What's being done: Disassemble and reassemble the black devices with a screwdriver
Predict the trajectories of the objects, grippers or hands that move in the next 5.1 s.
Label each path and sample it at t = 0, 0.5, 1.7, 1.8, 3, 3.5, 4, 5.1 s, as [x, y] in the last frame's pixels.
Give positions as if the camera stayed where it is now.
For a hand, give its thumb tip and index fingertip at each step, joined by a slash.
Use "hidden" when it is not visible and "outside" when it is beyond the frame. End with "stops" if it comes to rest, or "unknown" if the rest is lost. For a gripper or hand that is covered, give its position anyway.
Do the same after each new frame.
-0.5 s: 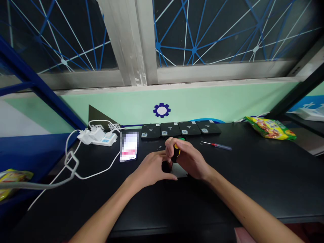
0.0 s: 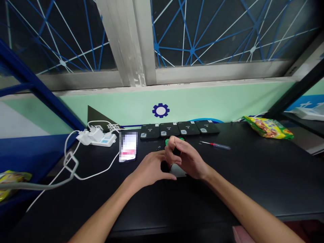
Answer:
black and yellow screwdriver: [176, 153] [177, 153] [175, 153] [176, 153] [179, 148] [185, 147] stops
tiny screw: hidden hidden hidden hidden hidden [173, 164] [163, 145] [157, 148]
left hand: [177, 180]/[174, 167] [177, 180]/[177, 164] [178, 179]/[174, 169] [178, 179]/[175, 169] [178, 180]/[174, 167] [175, 167]/[172, 167] [161, 148]/[164, 147] [155, 150]/[158, 148]
right hand: [175, 143]/[174, 152] [179, 138]/[171, 151] [176, 138]/[169, 151] [177, 137]/[169, 153] [179, 145]/[179, 148] [194, 130]/[196, 137] [196, 129]/[197, 136] [190, 131]/[192, 139]

